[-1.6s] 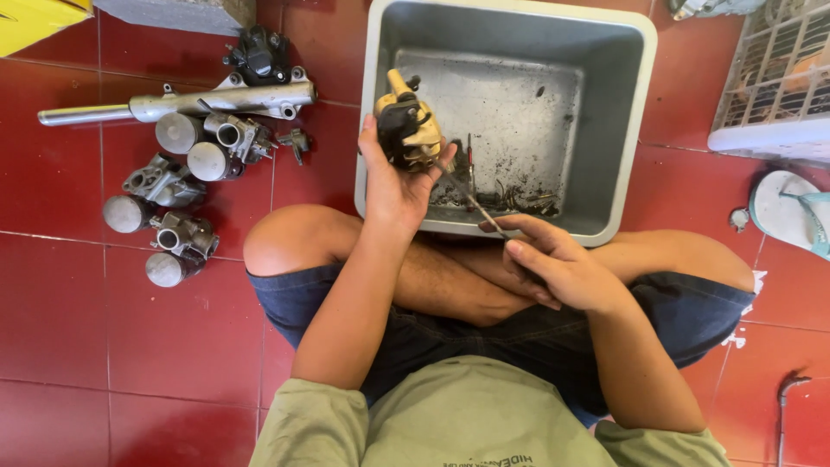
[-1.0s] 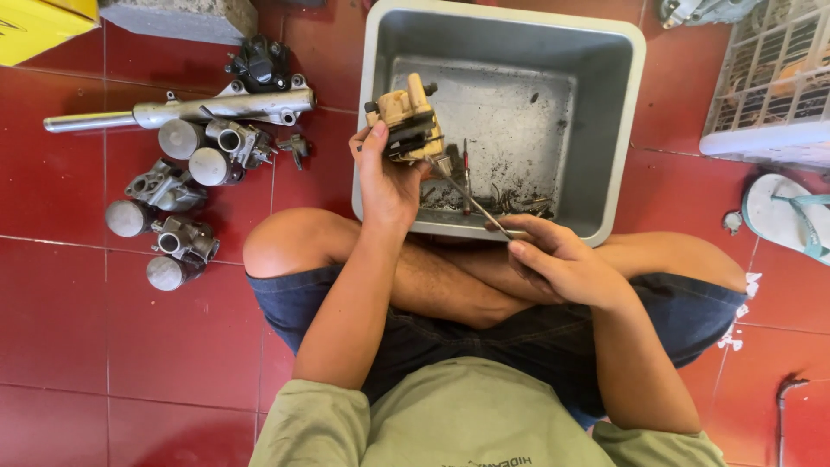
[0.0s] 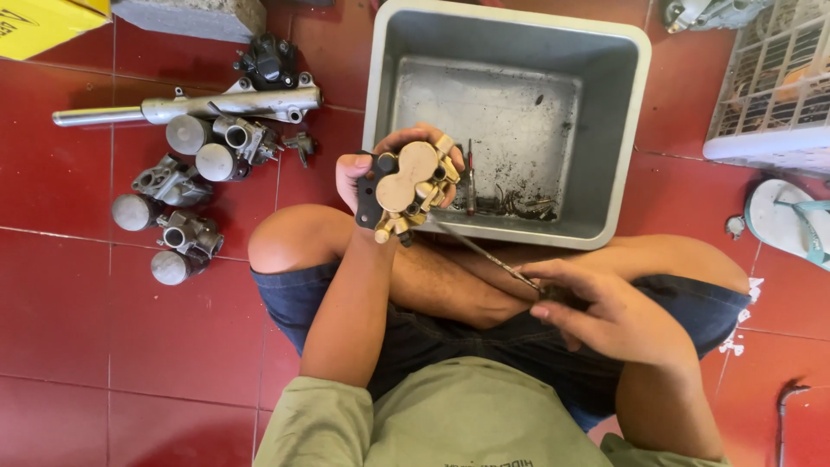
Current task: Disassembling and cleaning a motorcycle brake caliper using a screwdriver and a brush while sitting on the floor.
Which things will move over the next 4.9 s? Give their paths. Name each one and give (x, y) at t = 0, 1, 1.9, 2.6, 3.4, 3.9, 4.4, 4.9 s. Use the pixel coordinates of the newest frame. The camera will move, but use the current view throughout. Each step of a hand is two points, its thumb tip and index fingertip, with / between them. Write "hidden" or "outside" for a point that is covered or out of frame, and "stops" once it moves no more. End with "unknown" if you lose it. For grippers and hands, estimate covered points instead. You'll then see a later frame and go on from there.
gold brake caliper with black bracket: (407, 188) (420, 192) (407, 130) (413, 155) (417, 157) (462, 182) (487, 172) (488, 182)
long black-handled screwdriver: (516, 274) (518, 287) (488, 152) (496, 116) stops
small red screwdriver: (471, 179) (471, 179) (471, 179) (510, 142) (480, 229) (506, 151) (550, 139) (545, 136)
left hand: (365, 162)/(423, 137) (382, 185)/(440, 148) (325, 115)/(397, 108) (333, 141)/(414, 97) (359, 162)/(433, 102) (481, 242)/(475, 140) (487, 230)/(463, 117) (494, 242)/(459, 128)
right hand: (544, 316)/(524, 276) (551, 320)/(519, 284) (501, 179)/(513, 165) (501, 170)/(516, 174) (496, 250)/(481, 234) (498, 168)/(477, 162) (482, 219)/(508, 158) (496, 220)/(504, 162)

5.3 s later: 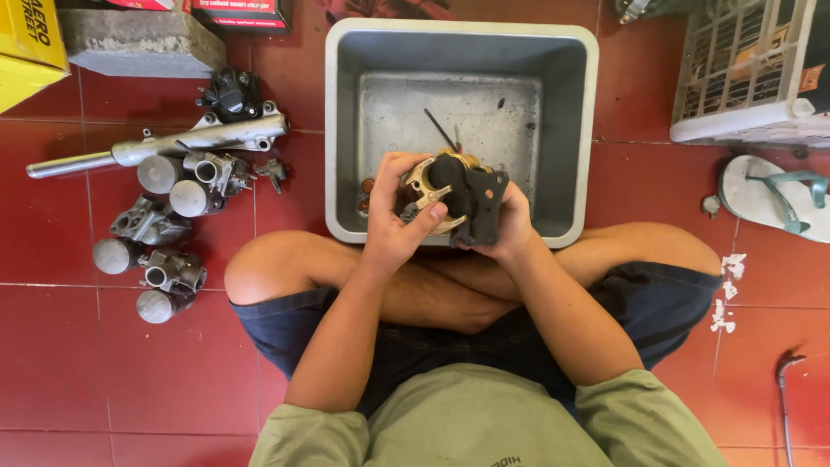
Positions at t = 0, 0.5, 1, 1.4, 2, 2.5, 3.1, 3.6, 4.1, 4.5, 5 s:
gold brake caliper with black bracket: (455, 197) (448, 194) (455, 193) (450, 195) (457, 197) (457, 197) (458, 197) (455, 194) (465, 178) stops
small red screwdriver: (459, 143) (485, 145) (488, 140) (479, 145) (470, 144) (467, 144) (464, 145) (470, 145) (514, 143) (514, 148) (518, 152)
left hand: (451, 207)/(431, 157) (437, 191)/(434, 151) (457, 207)/(440, 147) (453, 205)/(448, 158) (441, 184)/(435, 165) (438, 177)/(439, 166) (465, 254)/(448, 154) (459, 239)/(442, 151) (463, 233)/(417, 137) (449, 203)/(426, 140) (459, 209)/(429, 193)
right hand: (490, 187)/(497, 202) (459, 224)/(465, 171) (478, 218)/(470, 167) (473, 215)/(464, 173) (479, 201)/(466, 176) (480, 196)/(467, 178) (485, 183)/(484, 201) (475, 186)/(458, 172) (469, 209)/(487, 157) (462, 216)/(486, 163) (464, 222)/(487, 167)

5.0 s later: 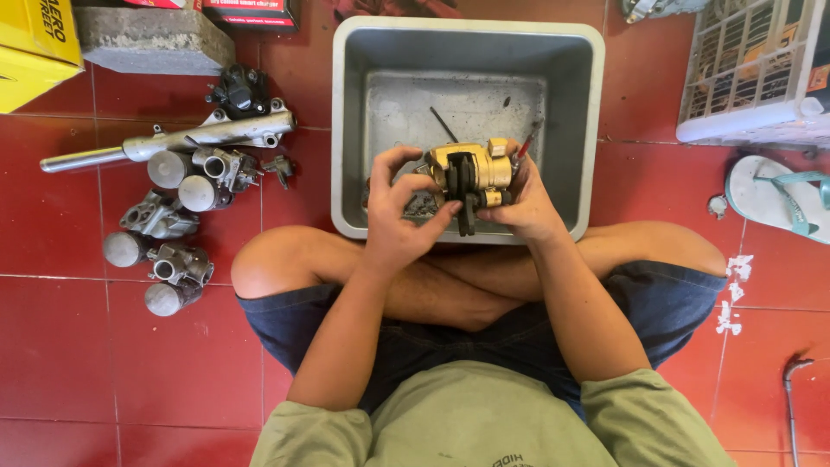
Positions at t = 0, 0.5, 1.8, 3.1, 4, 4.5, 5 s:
gold brake caliper with black bracket: (469, 179) (469, 178) (487, 166) (463, 192) (458, 184) (443, 174) (442, 165)
small red screwdriver: (523, 149) (521, 152) (547, 168) (515, 160) (504, 148) (500, 142) (496, 148)
left hand: (463, 206)/(433, 190) (457, 194)/(440, 174) (441, 209)/(472, 179) (447, 202)/(436, 157) (447, 188)/(431, 149) (432, 164)/(425, 138) (432, 166)/(412, 137)
right hand: (468, 220)/(492, 165) (468, 221)/(497, 169) (482, 218)/(519, 167) (467, 236)/(478, 180) (474, 204)/(475, 163) (467, 180)/(476, 160) (449, 198)/(488, 167)

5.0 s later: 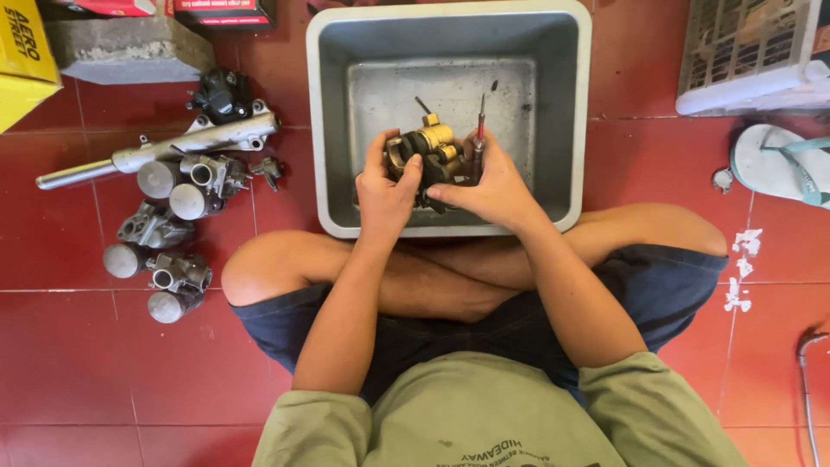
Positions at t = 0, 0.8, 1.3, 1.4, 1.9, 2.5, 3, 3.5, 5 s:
gold brake caliper with black bracket: (427, 158) (425, 150) (423, 174) (404, 175) (408, 174) (415, 174) (350, 157) (383, 145) (411, 168)
small red screwdriver: (480, 137) (478, 126) (462, 126) (436, 134) (465, 128) (494, 121) (493, 135) (454, 156) (454, 156)
orange-handled brush: (398, 175) (398, 175) (398, 175) (398, 175) (398, 175) (398, 175) (398, 175) hidden (457, 159)
left hand: (417, 160)/(396, 132) (432, 175)/(380, 115) (384, 164)/(405, 110) (369, 135)/(388, 166) (389, 151)/(408, 143) (388, 155)/(400, 137) (300, 146)/(358, 127) (340, 142)/(363, 127) (380, 153)/(399, 146)
right hand: (436, 191)/(474, 157) (446, 179)/(479, 151) (455, 179)/(473, 157) (436, 181)/(462, 165) (433, 173)/(464, 158) (447, 159)/(479, 148) (496, 157)/(497, 145) (414, 169)/(410, 166) (453, 156)/(466, 153)

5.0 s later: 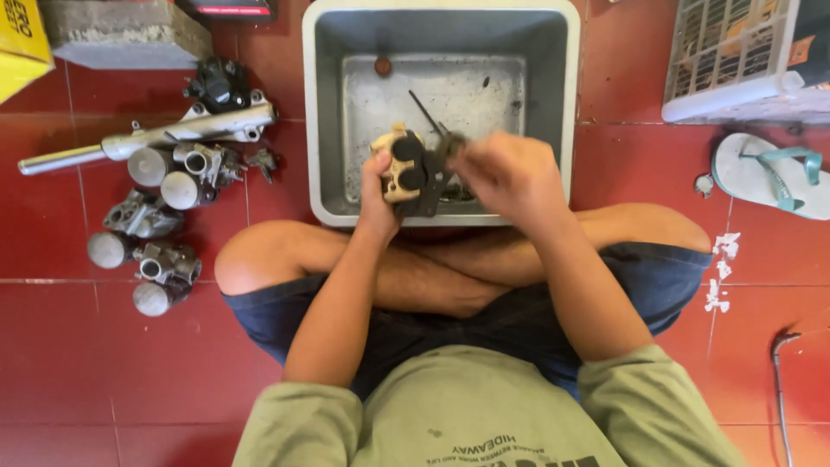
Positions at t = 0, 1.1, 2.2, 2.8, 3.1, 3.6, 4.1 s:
gold brake caliper with black bracket: (410, 173) (425, 185) (416, 178) (424, 175) (429, 171) (431, 185) (435, 187)
orange-handled brush: (462, 158) (466, 159) (496, 195) (448, 192) (431, 214) (481, 191) (484, 202)
left hand: (380, 157)/(398, 150) (397, 156)/(420, 160) (380, 163)/(403, 153) (390, 151)/(420, 151) (402, 150)/(427, 160) (407, 154)/(431, 166) (410, 152)/(435, 168)
right hand: (454, 158)/(468, 156) (448, 176)/(453, 172) (444, 205)/(456, 208) (432, 235)/(432, 204) (460, 249)/(418, 218) (449, 182)/(448, 167) (484, 240)/(438, 201)

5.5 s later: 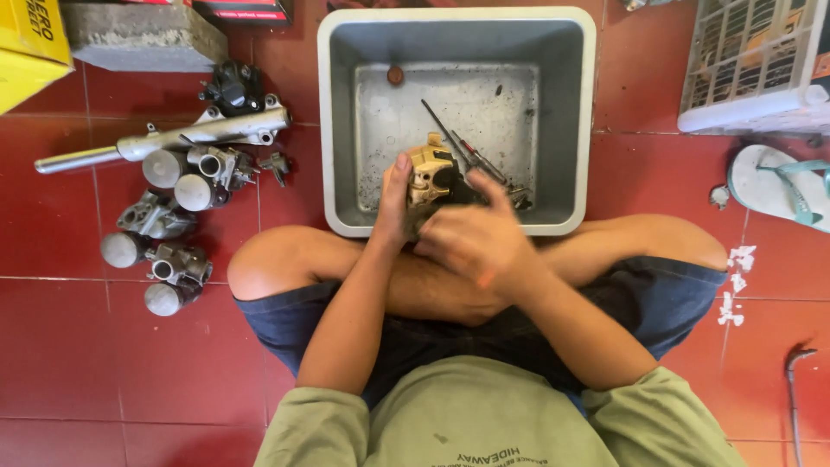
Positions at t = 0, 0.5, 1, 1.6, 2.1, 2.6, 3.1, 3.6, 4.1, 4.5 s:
gold brake caliper with black bracket: (432, 176) (421, 160) (430, 168) (419, 170) (419, 174) (418, 178) (414, 180) (408, 176) (401, 174) (415, 178)
orange-handled brush: (447, 243) (466, 153) (480, 153) (519, 156) (454, 190) (466, 165) (448, 236) (461, 188) (466, 181) (466, 172)
left hand: (401, 153)/(434, 161) (419, 162)/(408, 126) (399, 147)/(410, 136) (385, 142)/(400, 149) (382, 140)/(402, 136) (359, 139)/(393, 150) (360, 142)/(398, 151) (359, 144)/(395, 138) (353, 145)/(390, 136) (381, 145)/(397, 151)
right hand: (438, 241)/(427, 225) (455, 162)/(446, 140) (472, 154)/(456, 151) (496, 156)/(496, 150) (459, 186)/(460, 180) (459, 190)/(463, 184) (434, 231)/(441, 224) (457, 191)/(466, 191) (457, 187)/(464, 185) (459, 185)/(467, 182)

